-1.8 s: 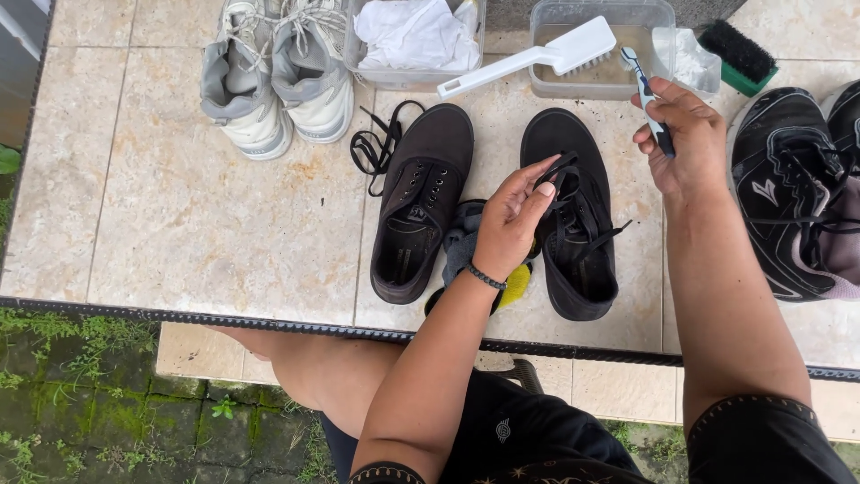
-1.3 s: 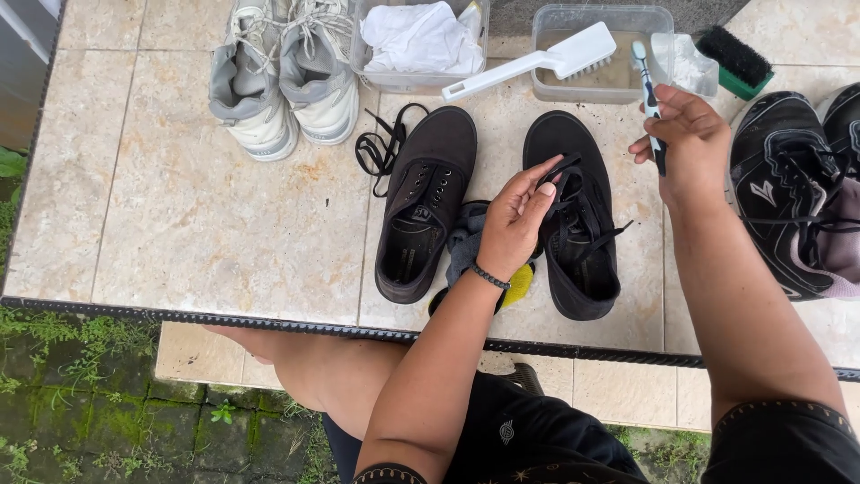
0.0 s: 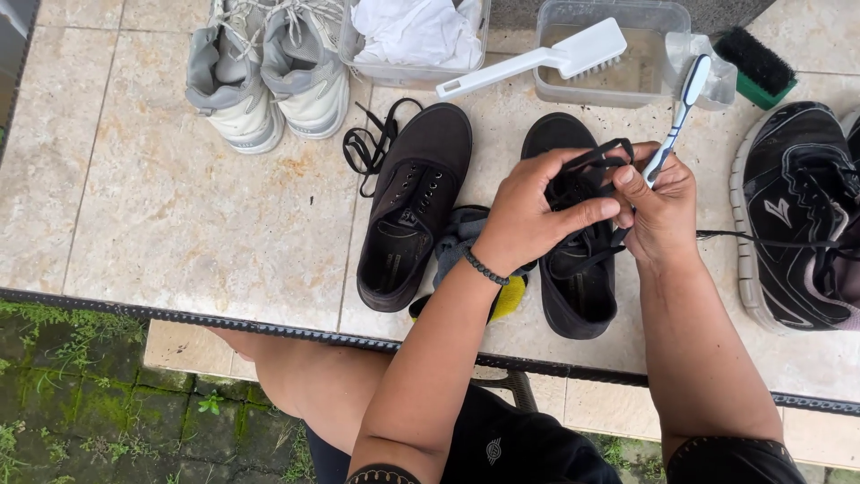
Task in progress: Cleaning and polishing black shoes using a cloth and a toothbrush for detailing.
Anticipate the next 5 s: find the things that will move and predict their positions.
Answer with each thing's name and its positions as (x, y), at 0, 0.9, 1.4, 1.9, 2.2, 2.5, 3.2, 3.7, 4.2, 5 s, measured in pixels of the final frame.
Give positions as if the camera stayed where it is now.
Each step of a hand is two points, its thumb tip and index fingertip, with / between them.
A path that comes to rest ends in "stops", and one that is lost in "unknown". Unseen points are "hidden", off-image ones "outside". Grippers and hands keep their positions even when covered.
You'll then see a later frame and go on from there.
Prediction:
blue and white toothbrush: (668, 145) (633, 159) (638, 155) (634, 157) (635, 160) (626, 163) (626, 165) (627, 168) (633, 159) (635, 166)
black shoelace: (598, 157) (480, 147) (560, 174) (561, 165) (574, 188) (567, 180) (569, 183) (560, 180) (580, 193) (576, 191)
left hand: (616, 205)/(601, 151) (437, 139)/(434, 124) (574, 214)/(562, 223) (535, 176)/(537, 175) (568, 201)/(573, 197) (552, 189)/(554, 184) (558, 203)/(561, 204) (548, 182)/(549, 179) (564, 206)/(581, 190) (572, 200)/(573, 189)
right hand: (620, 165)/(616, 160) (593, 188)/(592, 178) (597, 174)/(588, 163) (592, 175)/(585, 171) (590, 182)/(584, 171) (583, 189)/(580, 181) (589, 187)/(586, 188) (578, 196)/(582, 187) (576, 199)/(592, 183) (579, 197)/(586, 192)

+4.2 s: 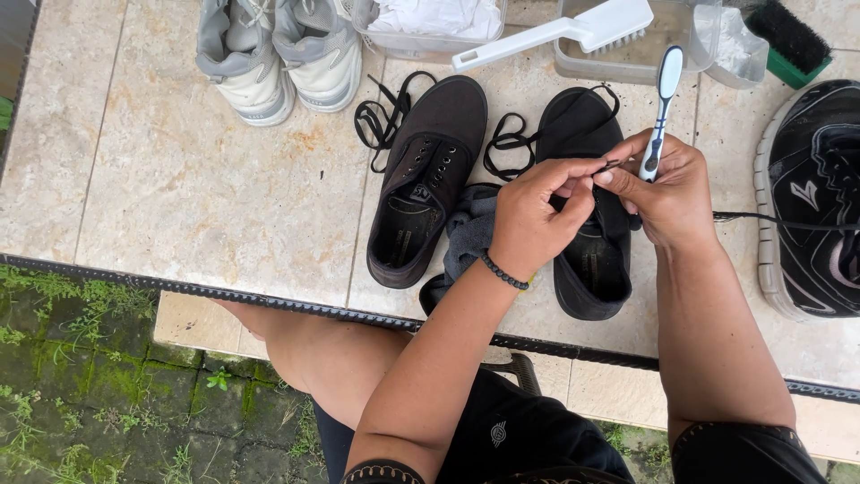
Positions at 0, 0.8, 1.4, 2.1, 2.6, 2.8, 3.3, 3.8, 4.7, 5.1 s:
blue and white toothbrush: (657, 134) (658, 141) (711, 129) (636, 195) (635, 195) (623, 202) (632, 195) (637, 190) (633, 196) (649, 182)
black shoelace: (599, 169) (596, 167) (612, 156) (583, 132) (581, 125) (594, 121) (600, 131) (611, 134) (604, 136) (612, 126)
left hand: (583, 182)/(601, 165) (591, 175)/(592, 164) (591, 166)/(593, 157) (543, 132)/(536, 125) (550, 129)/(544, 123) (586, 127)/(578, 116) (582, 141)/(578, 135) (592, 148)/(588, 138) (597, 149)/(587, 136) (586, 145)/(581, 136)
right hand: (595, 177)/(612, 159) (598, 174)/(606, 169) (628, 156)/(649, 144) (631, 174)/(612, 139) (635, 165)/(614, 116) (623, 182)/(597, 129) (625, 169)/(606, 126) (630, 164)/(611, 129) (620, 182)/(613, 149) (645, 159)/(643, 123)

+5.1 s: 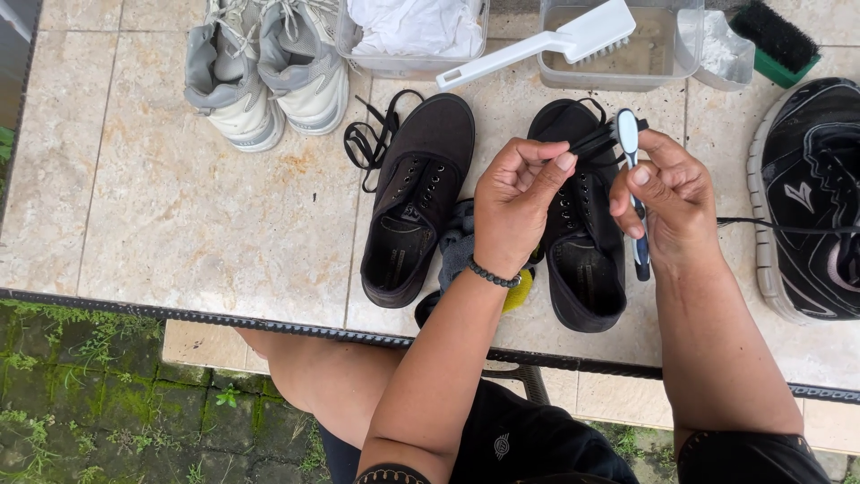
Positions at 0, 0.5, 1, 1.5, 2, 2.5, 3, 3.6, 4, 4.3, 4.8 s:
blue and white toothbrush: (636, 195) (634, 194) (623, 203) (616, 207) (611, 207) (608, 211) (611, 207) (635, 198) (617, 204) (648, 192) (668, 193)
black shoelace: (595, 141) (600, 146) (593, 150) (590, 155) (586, 152) (587, 154) (587, 149) (601, 149) (604, 138) (609, 139) (614, 138)
right hand: (630, 172)/(626, 135) (630, 175)/(624, 136) (612, 188)/(605, 151) (604, 192)/(581, 154) (607, 194)/(588, 146) (603, 194)/(582, 149) (609, 192)/(588, 148) (631, 175)/(621, 127) (605, 180)/(582, 127) (642, 161)/(631, 110) (670, 162)/(648, 127)

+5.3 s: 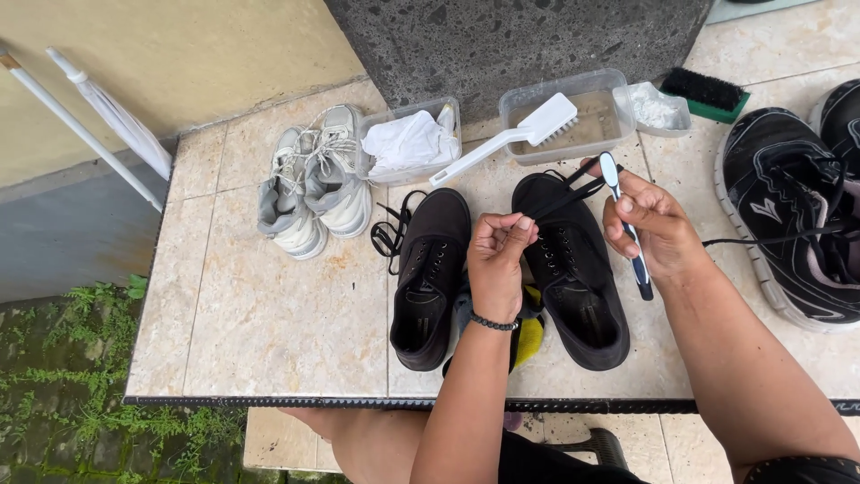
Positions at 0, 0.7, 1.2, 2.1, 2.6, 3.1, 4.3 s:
blue and white toothbrush: (629, 226) (586, 258) (582, 263) (595, 247) (588, 254) (581, 265) (586, 257)
black shoelace: (564, 196) (554, 213) (556, 220) (551, 213) (556, 219) (544, 215) (556, 216)
right hand: (619, 205)/(594, 177) (570, 252)/(548, 219) (565, 258)/(538, 219) (582, 235)/(564, 198) (576, 245)/(555, 209) (564, 262)/(535, 226) (575, 251)/(549, 212)

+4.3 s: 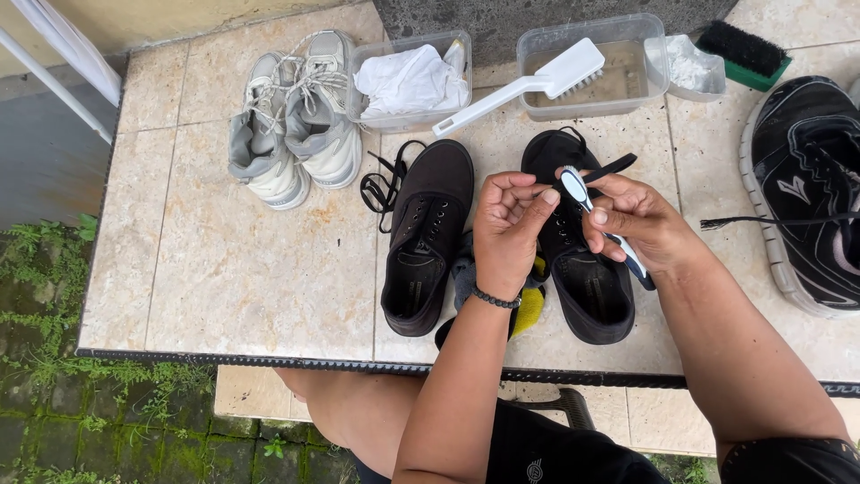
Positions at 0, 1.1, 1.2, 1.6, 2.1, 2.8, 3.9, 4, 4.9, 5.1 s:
blue and white toothbrush: (606, 227) (619, 218) (627, 215) (637, 202) (608, 224) (612, 222) (605, 227) stops
left hand: (551, 194)/(530, 182) (544, 191)/(547, 193) (546, 191)/(548, 195) (553, 198)/(551, 191) (554, 193)/(551, 177) (556, 194)/(551, 184) (560, 197)/(549, 174) (555, 193)/(550, 177) (558, 192)/(556, 179) (558, 193)/(557, 185)
right hand: (594, 220)/(569, 174) (604, 205)/(582, 177) (612, 200)/(598, 178) (625, 177)/(610, 154) (597, 212)/(571, 175) (596, 208)/(566, 168) (588, 217)/(565, 176) (586, 218)/(563, 178) (589, 231)/(561, 176) (586, 227)/(562, 179)

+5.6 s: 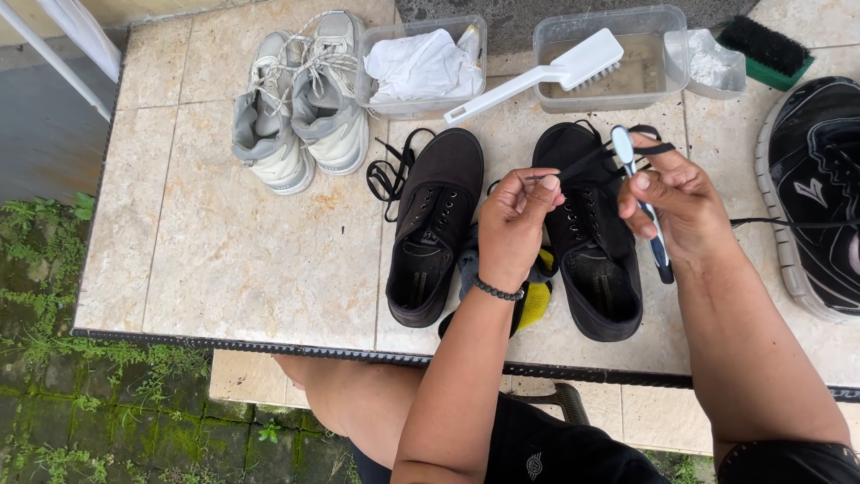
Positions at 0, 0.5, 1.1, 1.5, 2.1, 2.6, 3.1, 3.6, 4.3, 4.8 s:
blue and white toothbrush: (644, 203) (619, 223) (640, 211) (633, 219) (641, 207) (615, 223) (632, 211) (611, 225) (631, 220) (623, 224)
black shoelace: (590, 161) (585, 169) (587, 161) (586, 167) (589, 168) (584, 169) (584, 169) (577, 179) (578, 167) (575, 176)
left hand: (554, 181)/(556, 175) (564, 184)/(568, 178) (556, 181)/(556, 169) (562, 184)/(563, 174) (554, 185)/(553, 175) (563, 187)/(563, 179) (551, 188)/(551, 179) (563, 190)/(562, 200) (551, 187)/(556, 191) (558, 192)/(558, 200)
right hand: (629, 185)/(625, 149) (609, 210)/(593, 171) (629, 194)/(614, 148) (621, 203)/(610, 159) (633, 188)/(626, 160) (603, 214)/(581, 179) (615, 191)/(605, 171) (597, 217)/(580, 185) (621, 212)/(589, 173) (610, 221)/(576, 169)

